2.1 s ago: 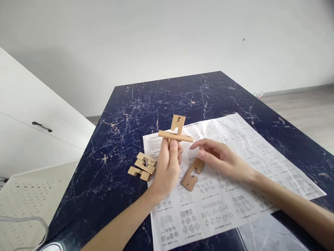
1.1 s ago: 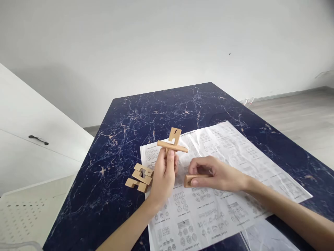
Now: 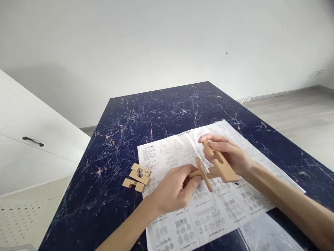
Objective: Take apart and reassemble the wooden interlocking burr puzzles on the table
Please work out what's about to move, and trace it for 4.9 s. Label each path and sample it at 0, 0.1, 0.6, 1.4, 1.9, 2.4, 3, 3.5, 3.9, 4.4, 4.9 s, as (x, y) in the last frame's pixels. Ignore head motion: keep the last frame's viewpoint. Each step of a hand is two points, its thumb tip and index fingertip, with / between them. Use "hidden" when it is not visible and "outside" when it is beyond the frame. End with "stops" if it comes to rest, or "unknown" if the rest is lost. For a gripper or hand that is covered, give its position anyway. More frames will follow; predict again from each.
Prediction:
interlocked pair of flat wooden puzzle slats: (205, 174) (205, 175) (220, 175) (220, 179) (209, 171) (208, 169) (207, 166) (208, 165) (205, 156) (210, 126) (223, 121)
flat slotted wooden slat marked 1: (221, 163) (212, 168) (206, 172) (209, 175) (205, 173) (204, 174) (201, 173) (205, 153) (208, 141) (210, 128) (223, 123)
left hand: (201, 177)/(202, 184) (201, 179)/(203, 183) (199, 182)/(205, 187) (201, 180)/(201, 186) (196, 174)/(199, 178) (195, 169)/(195, 173) (195, 164)/(191, 169) (193, 164)/(190, 170) (187, 158)/(190, 159) (188, 159)/(189, 159) (188, 160)/(190, 161)
right hand: (208, 144)/(200, 143) (204, 148)/(196, 148) (204, 152)/(194, 153) (201, 159)/(195, 156) (199, 159)/(194, 157) (202, 158)/(195, 157) (201, 156)/(199, 161) unknown

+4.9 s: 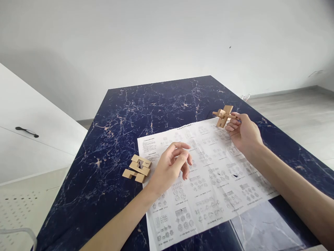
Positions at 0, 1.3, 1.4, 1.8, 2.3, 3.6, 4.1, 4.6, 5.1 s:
notched wooden bar marked 1: (134, 176) (134, 176) (134, 176) (134, 176) (135, 177) (179, 164) (174, 161) (157, 139) (153, 139)
notched wooden bar marked 2: (139, 169) (139, 169) (139, 169) (139, 169) (138, 170) (191, 161) (184, 159) stops
notched wooden bar marked 3: (141, 160) (141, 160) (141, 160) (141, 161) (141, 162) (189, 156) stops
left hand: (189, 151)/(190, 152) (198, 160)/(200, 164) (199, 161)/(201, 164) (168, 164)/(159, 151) (153, 170)/(132, 159) (196, 171)/(187, 148) (186, 176)/(179, 152) (146, 133)/(162, 132) (142, 133)/(159, 134)
right hand: (231, 114)/(236, 115) (193, 147)/(192, 151) (194, 147)/(193, 152) (193, 148)/(190, 151) (193, 148)/(191, 152) (193, 147)/(190, 151) (192, 147)/(189, 150) (192, 147)/(188, 150) (189, 173)/(180, 148)

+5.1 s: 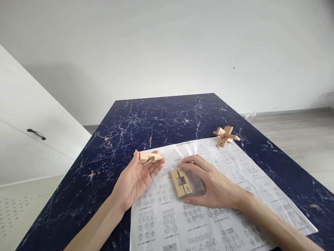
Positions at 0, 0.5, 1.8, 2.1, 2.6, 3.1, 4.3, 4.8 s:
notched wooden bar marked 1: (150, 158) (147, 168) (166, 177) (157, 171) (162, 176) (174, 177) (175, 177) (176, 179)
notched wooden bar marked 3: (185, 181) (188, 179) (189, 157) (186, 160) (184, 167) (179, 176) (178, 178) (177, 180)
left hand: (140, 150)/(157, 152) (143, 149)/(150, 174) (171, 175)/(169, 180) (160, 165)/(165, 168) (173, 177)/(168, 158) (182, 186)/(187, 185) (184, 188)/(182, 172) (181, 187)/(183, 175)
right hand: (185, 199)/(178, 169) (185, 195)/(181, 169) (193, 162)/(190, 172) (191, 165)/(184, 168) (187, 171)/(184, 170) (186, 181)/(180, 175) (189, 182)/(187, 177) (189, 183)/(184, 180)

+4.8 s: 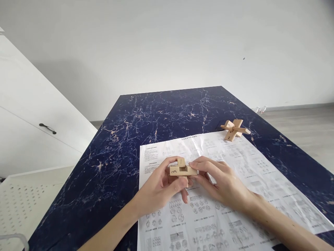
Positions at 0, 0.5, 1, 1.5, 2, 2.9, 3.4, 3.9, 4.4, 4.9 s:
notched wooden bar marked 1: (183, 169) (184, 179) (185, 185) (185, 182) (176, 165) stops
notched wooden bar marked 2: hidden hidden hidden hidden (188, 183) (196, 170) (202, 160) (212, 158) (192, 158) (191, 166)
notched wooden bar marked 3: (183, 171) (184, 172) (184, 176) (184, 173) (175, 160) (174, 157) (175, 158) stops
left hand: (187, 177)/(189, 166) (183, 168)/(185, 172) (183, 172)/(183, 177) (182, 170)/(184, 177) (187, 175)/(181, 160) (187, 177)/(176, 151) (189, 180)/(177, 152) (188, 180)/(177, 153) (188, 178)/(177, 153) (188, 176)/(175, 152)
right hand: (195, 174)/(190, 170) (195, 177)/(193, 173) (193, 182)/(193, 177) (191, 179)/(193, 177) (191, 177)/(189, 165) (197, 183)/(185, 158) (214, 155)/(191, 158) (220, 139)/(213, 171) (196, 161)/(191, 163) (194, 160)/(196, 174)

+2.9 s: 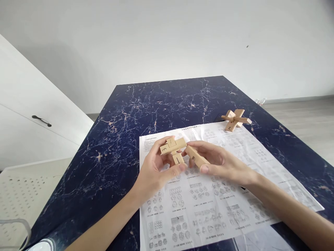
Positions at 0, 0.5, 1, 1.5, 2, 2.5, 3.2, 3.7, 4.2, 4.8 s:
notched wooden bar marked 1: (175, 152) (177, 154) (177, 153) (176, 153) (177, 154) (182, 160) (183, 165) (182, 165) (185, 162) (189, 173)
notched wooden bar marked 2: (197, 158) (203, 147) (213, 145) (193, 146) (191, 154) (186, 158) (183, 159) (183, 160) (184, 156) (187, 162)
notched wooden bar marked 3: (173, 146) (175, 148) (175, 148) (175, 148) (174, 149) (180, 155) (179, 157) (178, 158) (178, 155) (183, 162)
left hand: (187, 165)/(176, 141) (188, 168)/(176, 142) (188, 168)/(176, 142) (188, 166)/(176, 143) (188, 164)/(175, 141) (189, 172)/(182, 148) (190, 174)/(184, 152) (189, 173)/(186, 151) (195, 174)/(184, 148) (199, 189)/(194, 159)
right hand: (197, 171)/(185, 147) (214, 143)/(191, 147) (222, 127)/(213, 159) (196, 149)/(191, 153) (193, 149)/(195, 163) (189, 157)/(192, 165) (187, 158)/(192, 165) (187, 161)/(192, 170) (195, 154)/(195, 160) (196, 162)/(199, 169)

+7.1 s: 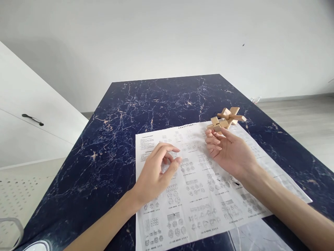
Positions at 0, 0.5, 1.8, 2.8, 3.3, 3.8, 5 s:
left hand: (181, 159)/(181, 155) (181, 160)/(182, 160) (181, 166)/(183, 171) (179, 164)/(181, 169) (178, 165)/(180, 170) (177, 166)/(180, 171) (176, 168)/(177, 175)
right hand: (217, 127)/(217, 132) (199, 136)/(202, 148) (182, 163)/(185, 171) stops

